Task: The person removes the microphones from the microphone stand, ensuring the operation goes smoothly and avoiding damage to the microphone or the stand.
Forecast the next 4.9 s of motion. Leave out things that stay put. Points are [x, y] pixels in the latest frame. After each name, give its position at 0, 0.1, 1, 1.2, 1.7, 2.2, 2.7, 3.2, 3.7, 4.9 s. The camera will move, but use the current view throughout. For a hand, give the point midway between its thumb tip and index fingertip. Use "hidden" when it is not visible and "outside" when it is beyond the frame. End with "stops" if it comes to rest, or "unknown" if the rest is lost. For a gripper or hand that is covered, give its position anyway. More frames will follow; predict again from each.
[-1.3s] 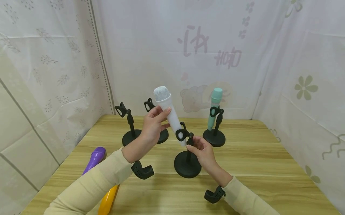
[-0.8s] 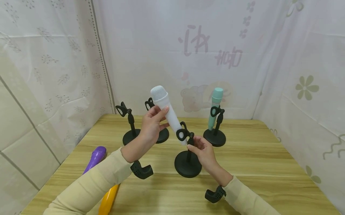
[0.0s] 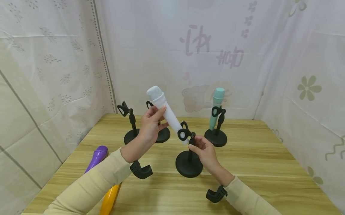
white microphone: [169, 115] [169, 115] [159, 114] [159, 116] [160, 123] [162, 128] [162, 134] [161, 143] [159, 151] [151, 169]
black microphone stand: [190, 152] [190, 152] [190, 151] [190, 152] [190, 151] [191, 151] [191, 151] [192, 150] [193, 142] [190, 125]
left hand: [159, 106] [159, 106] [147, 104] [148, 106] [150, 111] [153, 118] [155, 124] [155, 131] [155, 138] [151, 156]
right hand: [187, 143] [186, 143] [187, 143] [187, 143] [187, 143] [187, 143] [187, 143] [189, 141] [190, 133] [186, 115]

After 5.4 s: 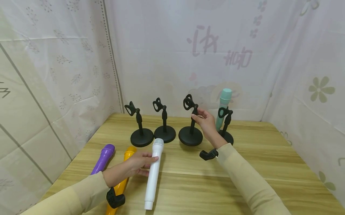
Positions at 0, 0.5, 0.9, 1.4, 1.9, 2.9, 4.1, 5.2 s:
white microphone: [154, 173] [151, 173] [150, 175] [150, 177] [149, 178] stops
left hand: [153, 159] [150, 160] [150, 161] [149, 165] [148, 166] [147, 165] [146, 165] [147, 149]
right hand: [189, 112] [189, 110] [187, 109] [186, 110] [185, 110] [183, 111] [183, 111] [189, 114]

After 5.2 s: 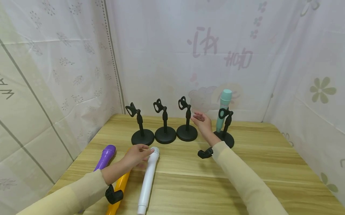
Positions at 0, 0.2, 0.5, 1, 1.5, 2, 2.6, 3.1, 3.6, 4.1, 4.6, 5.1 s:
left hand: [147, 150] [151, 145] [158, 140] [172, 133] [184, 126] [196, 119] [209, 112] [213, 106] [221, 102] stops
right hand: [189, 115] [191, 117] [196, 121] [203, 126] [215, 130] [226, 130] [226, 128] [224, 125] [224, 123] stops

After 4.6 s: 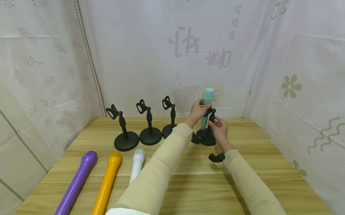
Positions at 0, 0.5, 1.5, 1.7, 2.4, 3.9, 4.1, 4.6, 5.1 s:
mint green microphone: [206, 109] [205, 108] [203, 110] [201, 112] [197, 118] [192, 135] [192, 137] [191, 139] [190, 140]
black microphone stand: [210, 127] [210, 127] [208, 129] [207, 131] [203, 139] [199, 156] [199, 158] [198, 160] [197, 161]
left hand: [204, 101] [204, 101] [201, 102] [200, 104] [195, 112] [191, 129] [191, 131] [190, 134] [189, 135]
right hand: [208, 118] [208, 118] [206, 120] [205, 122] [201, 129] [197, 146] [197, 148] [196, 151] [196, 152]

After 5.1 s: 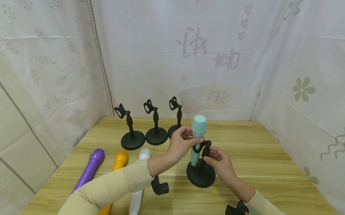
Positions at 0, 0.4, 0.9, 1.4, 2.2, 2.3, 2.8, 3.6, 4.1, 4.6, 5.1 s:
mint green microphone: [197, 141] [197, 141] [197, 141] [197, 138] [196, 132] [196, 131] [196, 128] [192, 122] [191, 121] [189, 119] [186, 117]
left hand: [195, 136] [195, 136] [195, 134] [195, 132] [193, 125] [193, 125] [192, 121] [188, 114] [186, 113] [183, 110] [179, 108]

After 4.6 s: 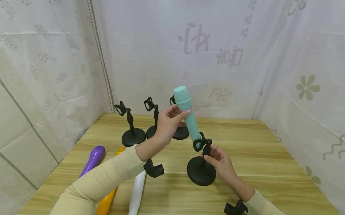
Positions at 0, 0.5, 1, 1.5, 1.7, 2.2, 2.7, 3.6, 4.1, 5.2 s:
mint green microphone: [189, 118] [187, 116] [176, 104] [171, 111] [171, 115] [170, 126] [171, 137] [173, 157] [173, 164] [174, 175]
black microphone stand: [204, 161] [204, 161] [204, 161] [204, 161] [204, 161] [204, 161] [204, 161] [204, 161] [204, 154] [206, 130]
left hand: [183, 109] [180, 106] [167, 96] [161, 99] [162, 103] [162, 114] [164, 123] [168, 141] [169, 147] [172, 158]
right hand: [201, 153] [201, 153] [201, 152] [201, 152] [201, 152] [201, 153] [201, 153] [201, 152] [202, 145] [205, 122]

